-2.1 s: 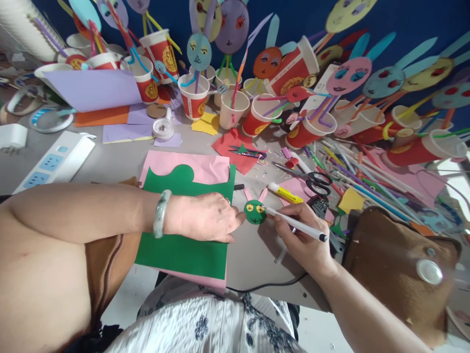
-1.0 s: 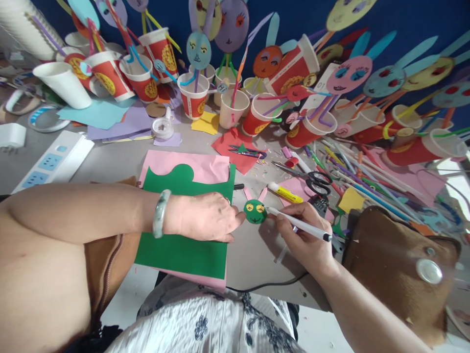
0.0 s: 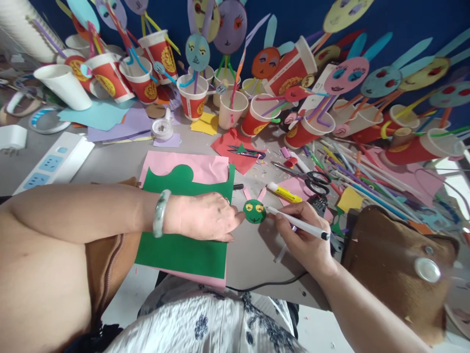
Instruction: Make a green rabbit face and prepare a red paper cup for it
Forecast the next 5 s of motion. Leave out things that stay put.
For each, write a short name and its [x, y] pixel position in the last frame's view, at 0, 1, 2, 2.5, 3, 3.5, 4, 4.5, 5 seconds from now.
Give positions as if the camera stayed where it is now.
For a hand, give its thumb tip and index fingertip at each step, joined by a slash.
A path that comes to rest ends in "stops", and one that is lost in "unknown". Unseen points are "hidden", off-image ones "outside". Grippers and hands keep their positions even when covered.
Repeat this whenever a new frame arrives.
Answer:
white marker pen: [297, 223] [306, 225] [281, 226] [281, 227] [280, 226] [285, 225] [287, 225] [299, 223] [298, 223]
right hand: [277, 212]/[280, 217] [283, 213]/[288, 217] [264, 219]/[268, 218] [263, 220]/[266, 217] [263, 219]/[266, 218] [266, 217]/[270, 216] [267, 216]/[271, 217] [277, 212]/[280, 214] [277, 213]/[281, 216]

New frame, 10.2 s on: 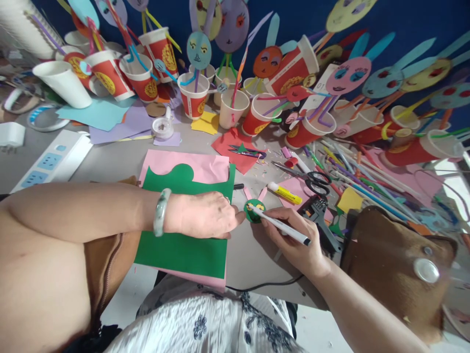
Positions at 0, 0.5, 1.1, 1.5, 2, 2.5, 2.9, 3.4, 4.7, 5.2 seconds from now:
white marker pen: [281, 226] [321, 230] [324, 206] [370, 201] [361, 173] [339, 169] [295, 175] [240, 277] [136, 239] [143, 208]
left hand: [228, 234]/[231, 217] [226, 235]/[233, 219] [227, 231]/[233, 218] [230, 230]/[234, 216] [224, 242]/[238, 217] [233, 243]/[238, 221] [236, 235]/[241, 220] [232, 217]/[243, 209] unknown
right hand: [265, 220]/[266, 218] [299, 215]/[293, 206] [281, 221]/[305, 187] [351, 205]/[349, 183] [339, 190]/[331, 174] [342, 190]/[321, 179] [286, 195]/[275, 185] [229, 294]/[204, 308] [126, 245]/[122, 226] [129, 245]/[126, 226]

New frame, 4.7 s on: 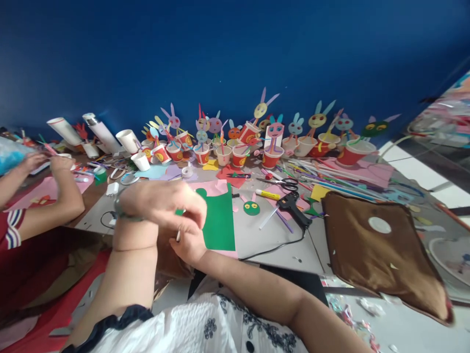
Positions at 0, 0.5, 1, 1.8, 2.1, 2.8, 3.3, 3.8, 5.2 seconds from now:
white marker pen: [178, 233] [181, 213] [183, 214] [218, 231] [240, 212] [275, 186] [278, 181] [276, 181] [257, 203]
black pen cap: [236, 196] [236, 196] [236, 196] [236, 196] [238, 194] [243, 188] [247, 184] [250, 187] hidden
brown hot water bag: [167, 257] [159, 253] [165, 249] [155, 213] [159, 204] stops
green paper sheet: [213, 221] [213, 221] [213, 221] [208, 213] [209, 219] [215, 217] [219, 211] stops
pink paper sheet: [209, 187] [209, 187] [209, 187] [198, 248] [202, 249] [206, 242] stops
left hand: [207, 238]/[197, 229] [152, 239]/[148, 233] [154, 225]/[146, 237] [166, 171]/[152, 177] [214, 184]/[213, 186] [238, 190]/[236, 191] [248, 184]/[244, 184] [250, 188]/[247, 188] [253, 182]/[255, 203]
right hand: [173, 237]/[171, 224] [174, 238]/[173, 225] [173, 240]/[173, 225] [218, 248]/[211, 233] [233, 218]/[230, 214] [266, 182]/[267, 188] [275, 175]/[276, 182] [272, 175]/[273, 183] [253, 204]/[252, 205]

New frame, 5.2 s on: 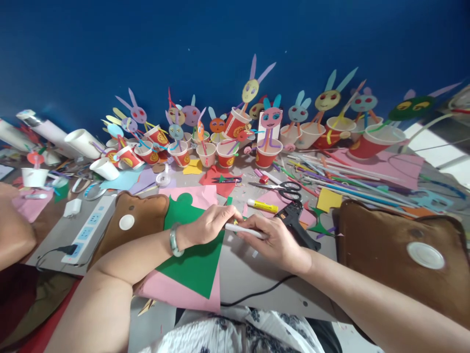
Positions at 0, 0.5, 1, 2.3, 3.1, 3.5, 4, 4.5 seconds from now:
white marker pen: [245, 230] [254, 208] [295, 174] hidden hidden hidden hidden hidden
green paper sheet: [191, 250] [191, 250] [191, 250] [184, 231] [186, 232] stops
pink paper sheet: [176, 290] [176, 290] [176, 290] [181, 283] [181, 282] stops
left hand: [237, 204]/[242, 227] [232, 193]/[238, 204] [225, 199]/[225, 198] [198, 202]/[191, 197] [195, 201]/[195, 198] [202, 199]/[203, 200] [209, 196]/[205, 199] [216, 188]/[210, 194]
right hand: [239, 231]/[238, 231] [253, 211]/[252, 210] [287, 177]/[286, 171] [248, 216]/[252, 220] [252, 214]/[253, 219] [249, 227]/[254, 234] [249, 226]/[253, 233] [296, 182]/[289, 183]

